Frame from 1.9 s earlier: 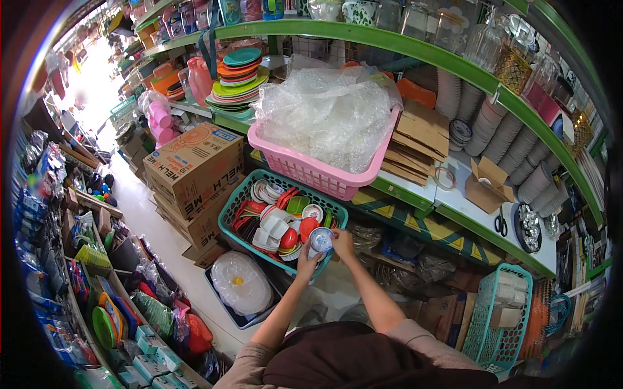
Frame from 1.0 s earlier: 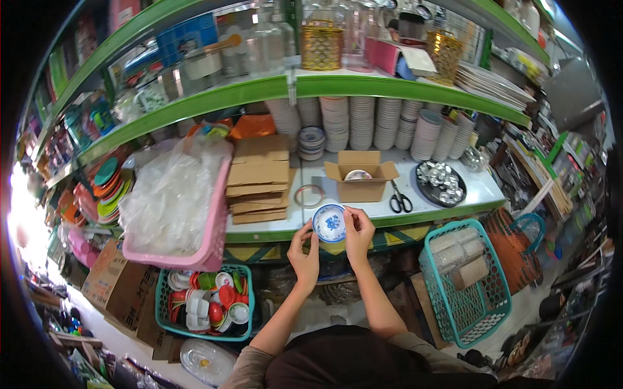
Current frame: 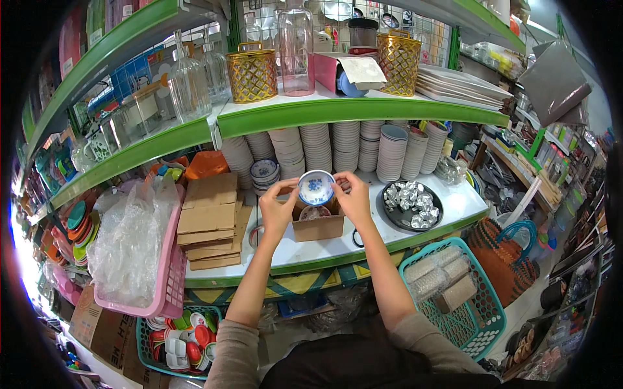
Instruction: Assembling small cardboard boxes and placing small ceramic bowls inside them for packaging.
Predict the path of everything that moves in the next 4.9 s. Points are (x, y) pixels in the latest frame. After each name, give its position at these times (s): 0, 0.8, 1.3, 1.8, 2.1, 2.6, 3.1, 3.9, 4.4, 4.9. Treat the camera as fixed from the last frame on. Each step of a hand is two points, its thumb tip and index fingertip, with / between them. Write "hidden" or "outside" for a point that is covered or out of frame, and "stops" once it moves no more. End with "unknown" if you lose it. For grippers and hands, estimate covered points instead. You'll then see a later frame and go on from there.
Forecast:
blue floral ceramic bowl: (316, 188) (316, 216) (313, 212) stops
green-patterned white ceramic bowl: hidden hidden hidden hidden hidden hidden (224, 349) (227, 304) (296, 237) (320, 193)
left hand: (296, 188)/(294, 180) (303, 213)/(304, 210) (298, 236)/(302, 229) (253, 301)/(252, 291) (231, 341)/(226, 331) (220, 364)/(212, 356) (230, 356)/(226, 354) (230, 323)/(224, 313) (285, 257)/(287, 248) (303, 198)/(305, 189)
right hand: (332, 183)/(335, 179) (332, 214)/(336, 209) (319, 225)/(320, 216) (262, 287)/(258, 284) (230, 323)/(226, 320) (227, 346)/(225, 339) (228, 343)/(227, 339) (238, 292)/(238, 289) (315, 231)/(316, 226) (335, 190)/(338, 187)

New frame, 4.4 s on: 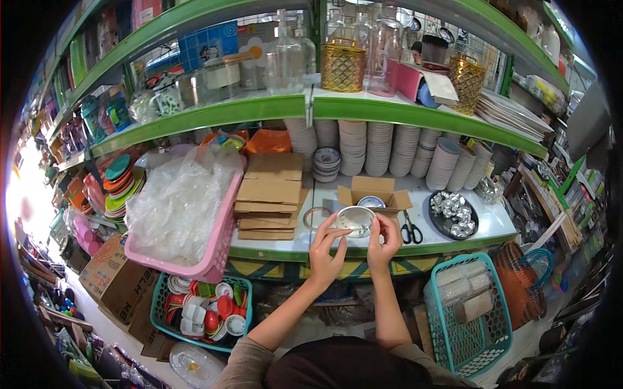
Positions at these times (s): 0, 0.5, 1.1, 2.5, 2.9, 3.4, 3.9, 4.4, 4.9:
green-patterned white ceramic bowl: (355, 222) (378, 187) (366, 208) (386, 207) (392, 209) stops
small cardboard box: (373, 200) (373, 200) (373, 200) (387, 203) (394, 205) stops
crumpled foil piece: hidden hidden hidden hidden hidden hidden hidden (448, 199) (402, 208)
left hand: (342, 238)/(346, 230) (363, 189)/(366, 181) (359, 208)/(356, 195) (386, 227)/(362, 186) (394, 228)/(370, 190) stops
right hand: (374, 219)/(375, 215) (391, 187)/(393, 185) (384, 210)/(386, 201) (432, 231)/(434, 223) (422, 237)/(425, 228) (439, 209)/(435, 203) (434, 208)/(433, 206) (445, 195)/(445, 191) (411, 200)/(413, 198)

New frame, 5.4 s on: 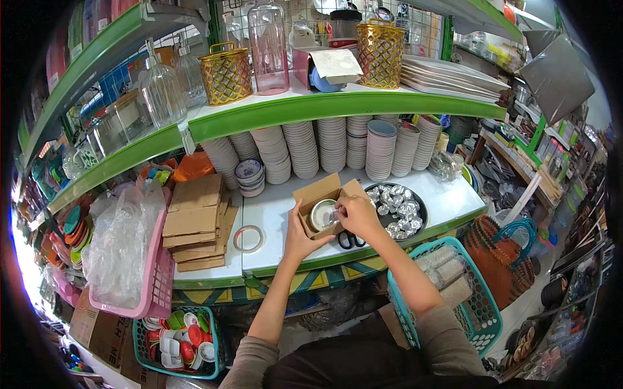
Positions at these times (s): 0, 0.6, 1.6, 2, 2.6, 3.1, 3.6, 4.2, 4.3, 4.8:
crumpled foil piece: hidden hidden (385, 201) (389, 196) (334, 214) (334, 219) stops
right hand: (338, 213)/(339, 208) (383, 198)/(386, 193) (384, 205)/(386, 202) (388, 198)/(389, 197) (343, 211)/(340, 208) (349, 210)/(346, 206) (381, 219)/(383, 218) stops

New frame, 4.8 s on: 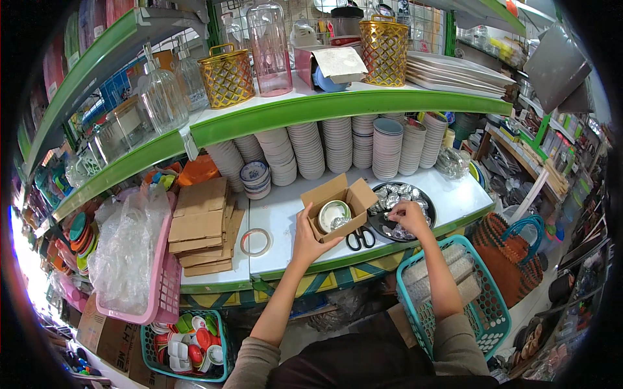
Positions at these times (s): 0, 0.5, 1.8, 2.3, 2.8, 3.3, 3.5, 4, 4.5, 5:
green-patterned white ceramic bowl: (334, 215) (335, 214) (332, 216) (320, 216) (309, 223) (309, 221) (309, 221) (309, 221) (309, 221) hidden
small cardboard box: (335, 211) (335, 211) (333, 211) (322, 215) (313, 220) (313, 222) (312, 222) (312, 220) (312, 221) (312, 228)
crumpled foil piece: (336, 225) (335, 224) (334, 224) (320, 221) (310, 226) (310, 231) (310, 231) hidden hidden hidden
crumpled foil piece: (343, 222) (342, 221) (339, 221) (326, 218) (315, 224) (315, 230) (315, 230) hidden hidden hidden
crumpled foil piece: (388, 216) (379, 196) (345, 220) hidden hidden hidden hidden hidden hidden hidden
left hand: (341, 238)/(309, 203) (341, 238)/(309, 204) (339, 238)/(305, 203) (319, 233)/(276, 209) (305, 234)/(266, 216) (302, 234)/(277, 212) (309, 236)/(290, 210) (308, 249)/(295, 214) (302, 233)/(288, 210) (302, 234)/(291, 216)
right hand: (390, 217)/(391, 213) (378, 196)/(378, 193) (359, 190)/(365, 176) (343, 199)/(345, 194) (334, 212)/(338, 208) (332, 217)/(341, 204) (326, 228)/(337, 203) (327, 240)/(331, 209) (326, 227)/(337, 199) (329, 225)/(329, 207)

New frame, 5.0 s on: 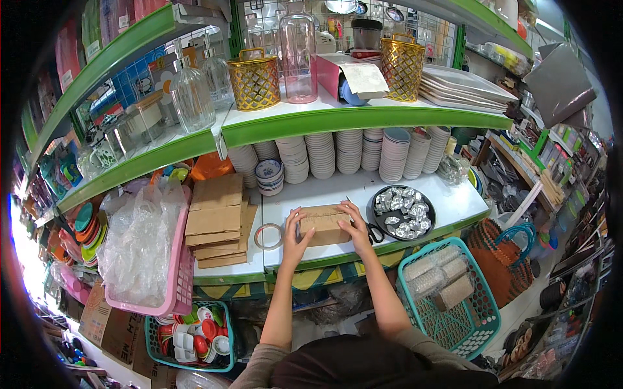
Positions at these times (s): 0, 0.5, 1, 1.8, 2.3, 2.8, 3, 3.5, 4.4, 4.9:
roll of clear tape: (270, 236) (270, 236) (269, 238) (291, 227) (313, 230) (315, 236) (314, 235) (318, 245) stops
left hand: (313, 230)/(303, 212) (300, 235)/(294, 225) (280, 250)/(274, 237) (300, 237)/(290, 228) (320, 247)/(310, 240) (321, 255)/(317, 252) (321, 254)/(318, 247) (324, 261)/(313, 227) (330, 263)/(319, 233) (327, 259)/(317, 231)
right hand: (339, 223)/(339, 206) (338, 222)/(336, 216) (338, 222)/(337, 217) (336, 224)/(338, 215) (323, 231)/(322, 216) (325, 239)/(323, 219) (325, 240)/(324, 219) (324, 241)/(327, 227) (327, 234)/(335, 231) (326, 234)/(331, 230)

